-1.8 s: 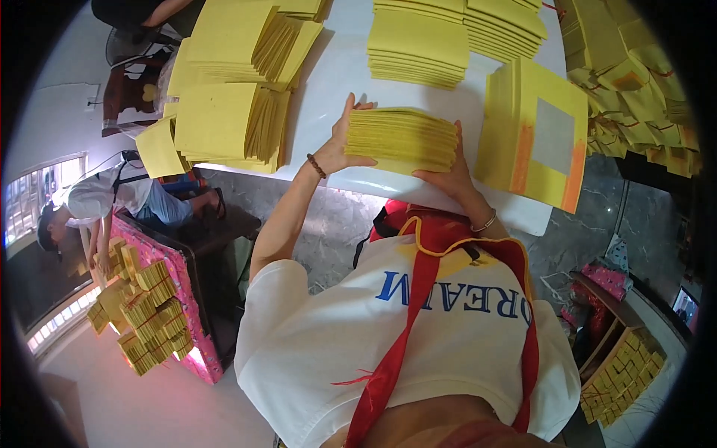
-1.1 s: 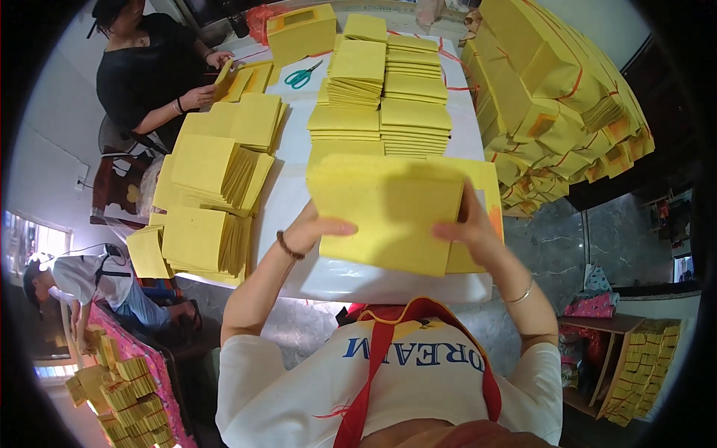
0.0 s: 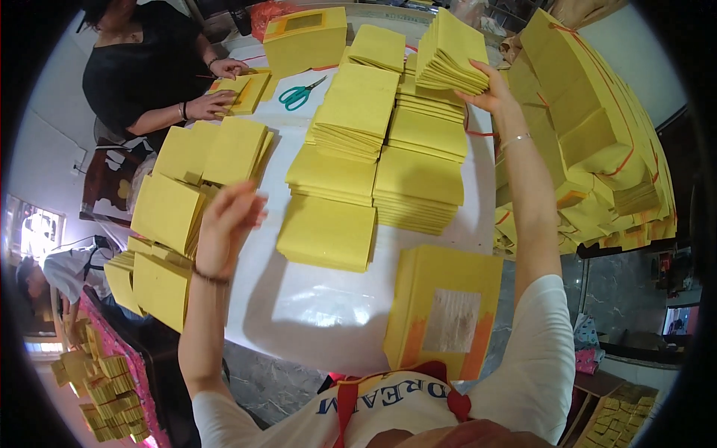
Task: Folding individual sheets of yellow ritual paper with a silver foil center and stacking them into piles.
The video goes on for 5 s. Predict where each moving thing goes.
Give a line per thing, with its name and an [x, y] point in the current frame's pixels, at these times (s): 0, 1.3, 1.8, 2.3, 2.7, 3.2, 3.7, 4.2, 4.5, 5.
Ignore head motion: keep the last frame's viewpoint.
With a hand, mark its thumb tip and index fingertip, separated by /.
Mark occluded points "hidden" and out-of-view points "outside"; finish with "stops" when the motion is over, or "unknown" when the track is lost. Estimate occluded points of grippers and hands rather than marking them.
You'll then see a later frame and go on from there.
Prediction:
stack of folded yellow papers: [454, 54] [433, 69] [432, 62] hidden hidden hidden hidden hidden hidden hidden
left hand: [245, 197]/[252, 182] [271, 259]/[279, 249] [274, 271]/[280, 258] [351, 308]/[364, 296] [389, 320]/[389, 293] [418, 369]/[429, 355] [421, 350]/[421, 343] [423, 348]/[419, 344] [423, 346]/[417, 344] [417, 355]/[440, 323]
right hand: [470, 59]/[462, 63] [417, 69]/[412, 59] [420, 61]/[421, 50] [519, 236]/[502, 206] [509, 326]/[499, 299] [473, 353]/[471, 345] [465, 357]/[469, 340] [460, 361]/[470, 336] [464, 370]/[472, 329] [478, 334]/[479, 318]

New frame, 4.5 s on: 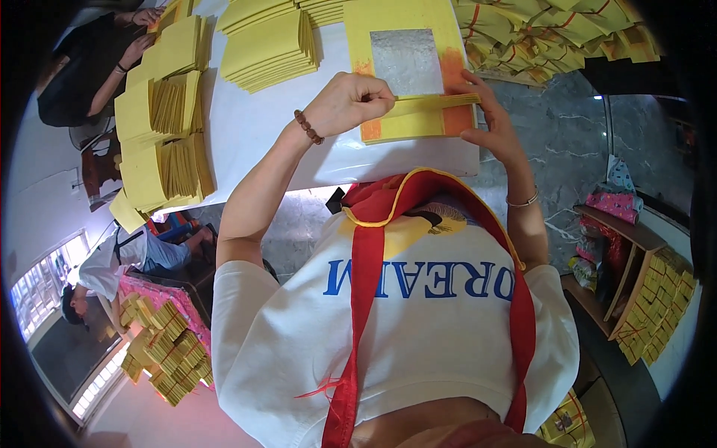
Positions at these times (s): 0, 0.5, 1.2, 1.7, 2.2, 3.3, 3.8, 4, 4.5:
yellow paper sheet with silver foil: [406, 63] [408, 57] [415, 81] [408, 71] [407, 69] [410, 69] [413, 55] [324, 67] [294, 120]
left hand: [388, 104]/[386, 109] [381, 111]/[389, 62] [376, 110]/[376, 105] [375, 80]/[366, 80] [376, 74]/[362, 76] [426, 108]/[428, 65] [406, 90]/[416, 62] [312, 99]/[316, 65] [314, 138]/[305, 116]
right hand: [460, 135]/[453, 87] [465, 94]/[460, 78] [459, 114]/[454, 99] [456, 86]/[455, 68] [455, 82]/[456, 66] [432, 133]/[438, 92] [476, 102]/[483, 65] [471, 104]/[473, 75] [459, 106]/[452, 92]

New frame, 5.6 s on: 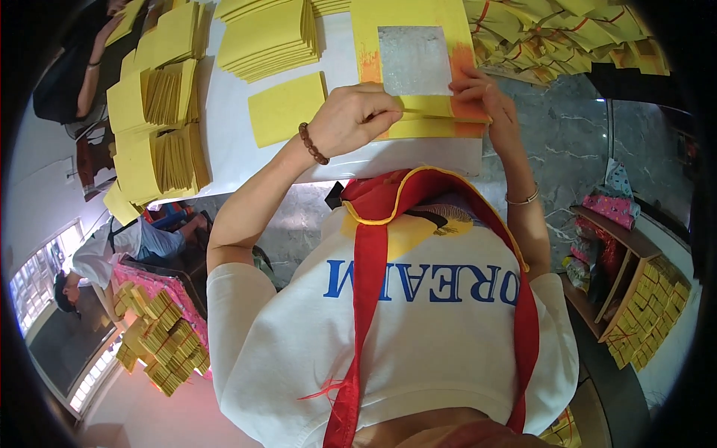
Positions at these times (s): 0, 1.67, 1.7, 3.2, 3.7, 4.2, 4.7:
yellow paper sheet with silver foil: [414, 62] [413, 68] [414, 68] [412, 67] [366, 48] [285, 111] [284, 109]
left hand: [394, 118]/[392, 115] [374, 83]/[370, 70] [374, 83]/[367, 65] [428, 109]/[433, 73] [340, 93]/[356, 57] [309, 135]/[298, 108] [309, 130]/[298, 105]
right hand: [482, 88]/[458, 96] [458, 91]/[462, 66] [458, 90]/[462, 66] [434, 117]/[443, 76] [516, 70]/[502, 52] [494, 75]/[486, 62] [458, 94]/[458, 84]

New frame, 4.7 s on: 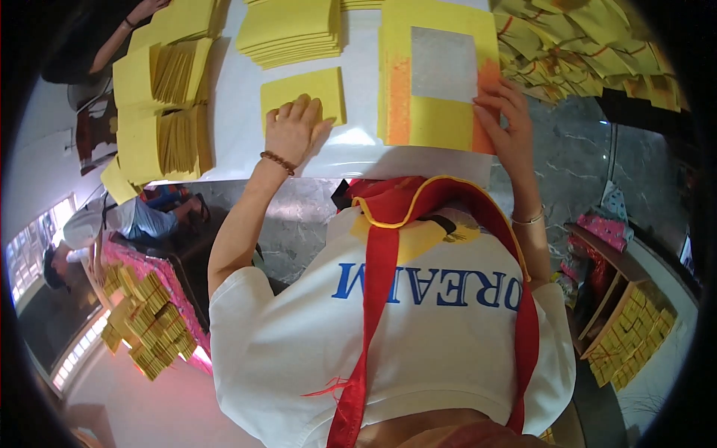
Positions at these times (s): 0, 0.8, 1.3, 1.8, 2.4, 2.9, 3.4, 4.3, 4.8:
yellow paper sheet with silver foil: [444, 65] [456, 69] [461, 71] [462, 72] [462, 72] [462, 73] [461, 72] [451, 99] [458, 85]
left hand: [324, 124]/[315, 97] [427, 118]/[430, 110] [430, 142]/[457, 133] [434, 140]/[457, 124] [429, 142]/[456, 131] [429, 144]/[455, 129] [426, 130]/[450, 125] [394, 130]/[425, 120] [410, 96]/[400, 92]
right hand: [480, 108]/[482, 99] [502, 99]/[481, 100] [507, 120]/[486, 94] [517, 108]/[487, 97] [495, 125]/[485, 98] [498, 118]/[487, 102] [479, 130]/[482, 91] [482, 132]/[482, 114] [484, 129]/[483, 110]

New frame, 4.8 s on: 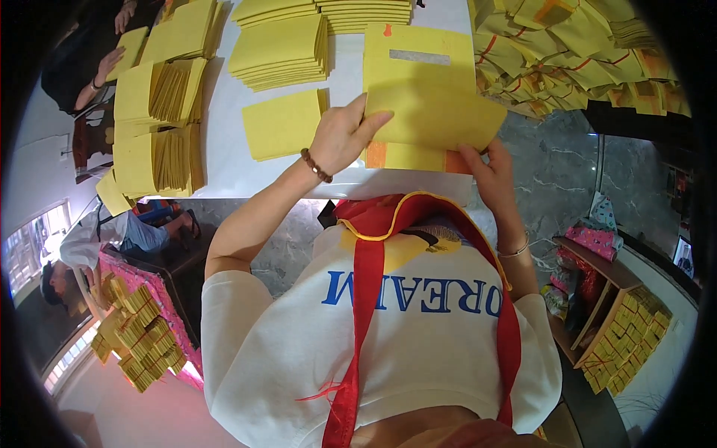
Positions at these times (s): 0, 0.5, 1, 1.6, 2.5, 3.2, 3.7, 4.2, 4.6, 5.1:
yellow paper sheet with silver foil: [428, 110] [421, 99] [418, 99] [419, 100] [418, 100] [292, 124] [294, 124] [286, 123] stops
yellow paper sheet with silver foil: [419, 54] [419, 54] [419, 54] [419, 54] [419, 54] [419, 54] [419, 54] [419, 54] [425, 88] [422, 86]
left hand: [387, 121]/[379, 117] [386, 94]/[370, 101] [386, 90]/[373, 95] [440, 132]/[444, 92] [419, 124]/[435, 96] [294, 146]/[303, 118] [314, 142]/[302, 115] [342, 122]/[342, 106] [405, 161]/[413, 138] [400, 128]/[398, 125]
right hand: [460, 149]/[459, 130] [460, 124]/[464, 103] [458, 121]/[463, 101] [459, 123]/[466, 102] [457, 139]/[465, 110] [489, 128]/[491, 111] [484, 125]/[485, 109] [461, 132]/[463, 113] [472, 125]/[465, 114] [482, 118]/[466, 107]

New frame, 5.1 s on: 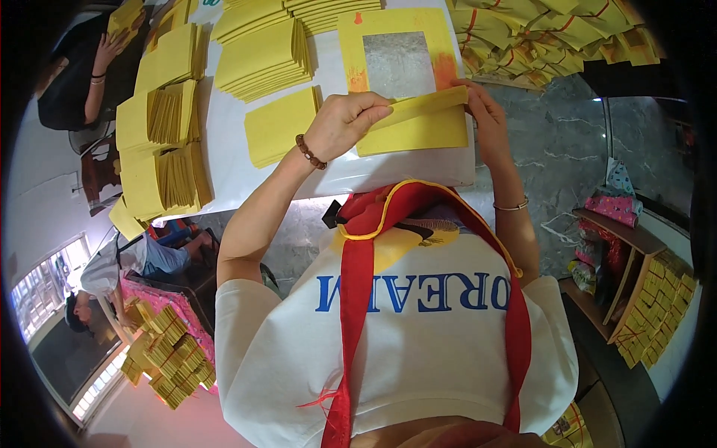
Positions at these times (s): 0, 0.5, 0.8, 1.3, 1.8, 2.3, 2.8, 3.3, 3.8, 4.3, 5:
yellow paper sheet with silver foil: [399, 65] [398, 65] [398, 66] [398, 65] [397, 64] [400, 65] [400, 103] [403, 87] stops
left hand: [387, 112]/[385, 109] [383, 114]/[384, 116] [385, 114]/[383, 116] [386, 116]/[385, 119] [382, 117]/[379, 121] [360, 114]/[378, 82] [361, 143]/[372, 126] [367, 101]/[362, 108] [365, 101]/[352, 97] [431, 115]/[429, 72] [399, 116]/[397, 68]
right hand: [471, 89]/[453, 81] [468, 91]/[452, 84] [467, 91]/[452, 83] [467, 89]/[453, 84] [461, 97]/[451, 90] [452, 111]/[452, 93] [453, 143]/[445, 127] [446, 109]/[446, 80] [442, 108]/[442, 84] [443, 107]/[443, 82] [403, 127]/[416, 85]

